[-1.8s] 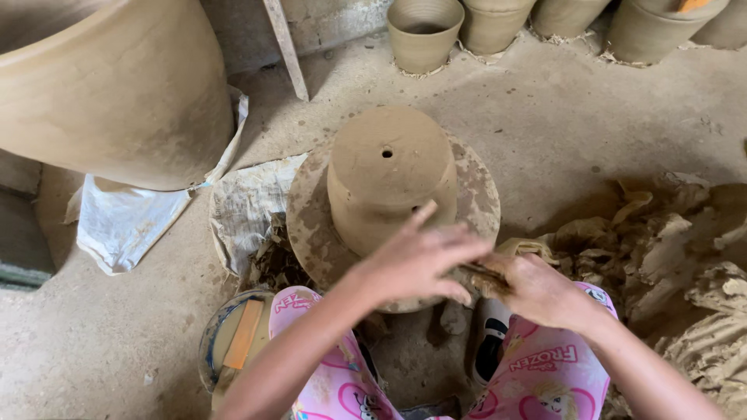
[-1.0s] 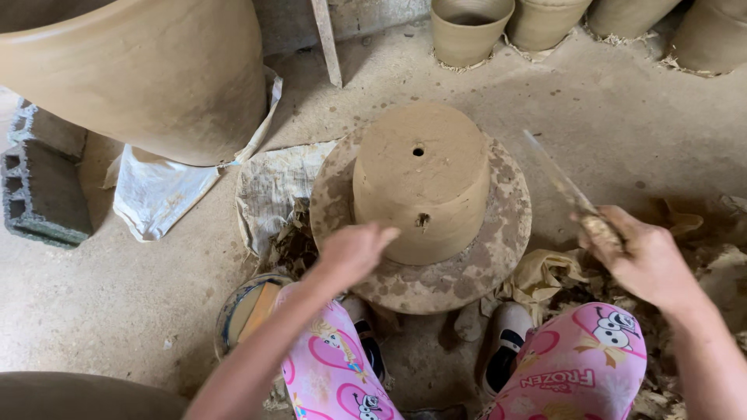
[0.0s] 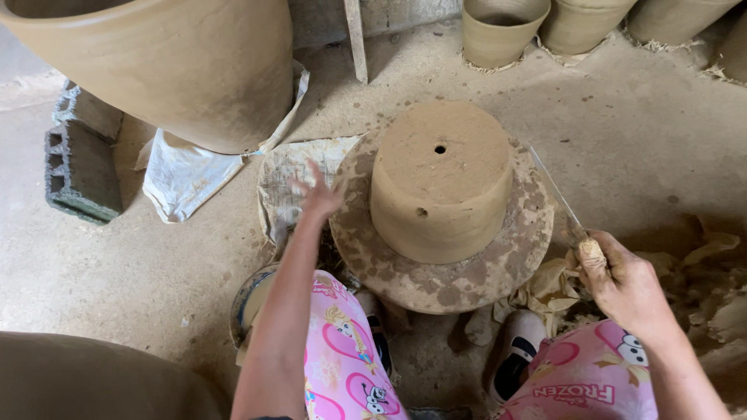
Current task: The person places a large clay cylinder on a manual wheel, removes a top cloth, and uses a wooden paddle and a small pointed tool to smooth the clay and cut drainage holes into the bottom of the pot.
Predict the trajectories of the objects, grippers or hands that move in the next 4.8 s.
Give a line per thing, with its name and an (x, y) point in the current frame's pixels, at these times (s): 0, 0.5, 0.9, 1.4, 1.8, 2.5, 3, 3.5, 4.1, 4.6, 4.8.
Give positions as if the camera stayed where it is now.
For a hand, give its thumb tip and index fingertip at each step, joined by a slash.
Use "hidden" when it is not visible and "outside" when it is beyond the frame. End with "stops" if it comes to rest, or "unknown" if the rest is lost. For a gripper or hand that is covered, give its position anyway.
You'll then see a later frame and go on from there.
clay flowerpot with drainage holes: (441, 180) (442, 181) (439, 180) (438, 181) (433, 177) (433, 172) (426, 175) (423, 181) (429, 185) (444, 183) (444, 183)
clay-covered pointed knife: (572, 216) (547, 238) (560, 246) (521, 268) (509, 258) (473, 214) (461, 230) (462, 243) (523, 261) (497, 278) (485, 311)
round manual pottery wheel: (441, 216) (442, 216) (441, 216) (438, 218) (434, 214) (434, 210) (428, 213) (424, 217) (443, 226) stops
left hand: (352, 173)/(311, 159) (366, 149)/(374, 146) (361, 194)/(361, 186) (366, 163)/(362, 163) (364, 151)/(362, 150) (364, 144)/(360, 148) (373, 181)/(356, 168) (374, 181)/(358, 165) (441, 234)/(441, 215) (397, 206)/(396, 203) (454, 269)/(449, 268)
right hand: (581, 247)/(578, 243) (561, 263)/(557, 257) (575, 274)/(571, 271) (532, 300)/(542, 289) (526, 301)/(532, 273) (485, 227)/(483, 220) (471, 229)/(475, 230) (474, 240)/(455, 252) (547, 291)/(525, 303) (510, 306)/(510, 301) (489, 331)/(488, 303)

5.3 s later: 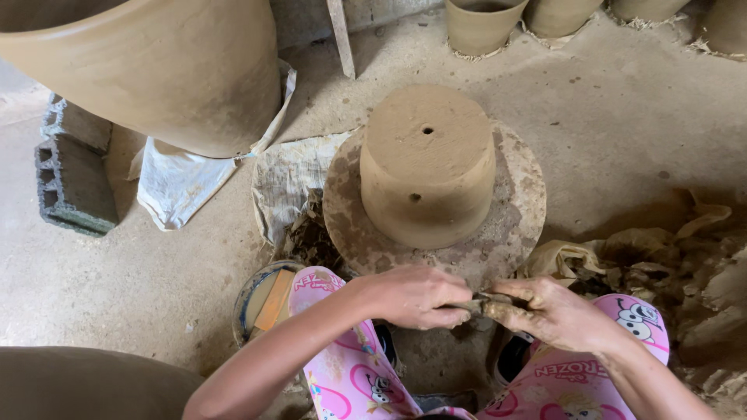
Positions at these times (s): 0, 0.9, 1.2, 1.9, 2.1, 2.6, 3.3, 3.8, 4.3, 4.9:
clay flowerpot with drainage holes: (427, 165) (431, 163) (422, 167) (427, 162) (426, 159) (418, 163) (411, 159) (416, 161) (431, 167) (432, 159)
clay-covered pointed knife: (484, 301) (574, 186) (591, 176) (600, 177) (599, 181) (574, 185) (534, 162) (533, 157) (537, 230) (495, 230)
round manual pottery wheel: (434, 208) (436, 204) (432, 205) (444, 198) (444, 194) (437, 197) (451, 182) (466, 172) (441, 190) (434, 188)
left hand: (466, 318)/(450, 311) (349, 162)/(332, 164) (352, 165)/(349, 155) (358, 177)/(354, 171) (354, 158)/(350, 157) (346, 131)/(359, 129) (356, 105)/(367, 112) (369, 96)/(378, 106) (373, 113)/(386, 120) (362, 127)/(361, 140)
right hand: (488, 317)/(485, 299) (601, 207)/(584, 217) (632, 197)/(594, 205) (632, 196)/(593, 203) (630, 194)/(594, 203) (596, 197)/(568, 200) (543, 183)/(547, 168) (537, 173)/(539, 162) (558, 255)/(551, 235) (501, 269)/(507, 232)

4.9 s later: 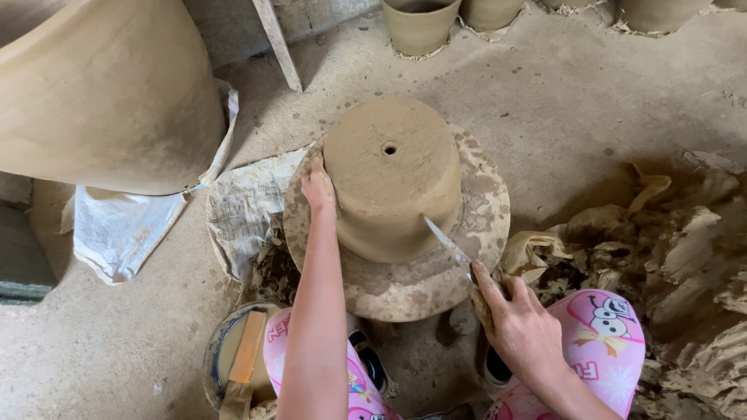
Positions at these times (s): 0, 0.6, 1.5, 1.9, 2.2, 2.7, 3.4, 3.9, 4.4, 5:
clay flowerpot with drainage holes: (392, 178) (392, 179) (386, 184) (391, 187) (396, 182) (396, 182) (396, 182) (396, 182) (393, 174) (392, 141)
clay-covered pointed knife: (465, 261) (453, 251) (435, 229) (464, 249) (485, 290) (489, 397) (473, 315) (443, 322) stops
left hand: (315, 156)/(317, 167) (316, 164)/(316, 177) (318, 196)/(306, 186) (333, 195)/(316, 181) (401, 229)/(380, 189) outside/(445, 406) (243, 244)/(242, 253) (275, 183)/(271, 195) (310, 174)/(329, 185) (302, 136)/(324, 130)
right hand: (476, 301)/(476, 263) (474, 279)/(469, 244) (449, 258)/(448, 241) (467, 250)/(452, 252) (504, 318)/(494, 309) outside/(475, 403) (485, 332)/(481, 322) (430, 332)/(437, 302) (507, 169)/(501, 175) (484, 118)/(460, 115)

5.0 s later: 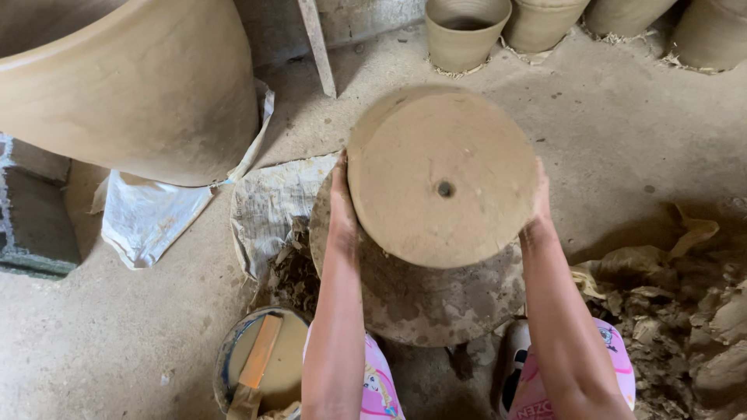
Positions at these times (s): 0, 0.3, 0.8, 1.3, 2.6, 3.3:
clay flowerpot with drainage holes: (441, 176) (437, 157) (436, 188) (427, 193) stops
left hand: (338, 157)/(359, 150) (303, 154)/(333, 142) (332, 190)/(358, 179) (324, 186)/(343, 180) (361, 234)/(326, 200) (352, 212)/(304, 198)
right hand: (534, 154)/(504, 147) (567, 132)/(526, 128) (531, 163)/(497, 157) (528, 172)/(496, 165) (506, 190)/(512, 146) (507, 184)/(535, 156)

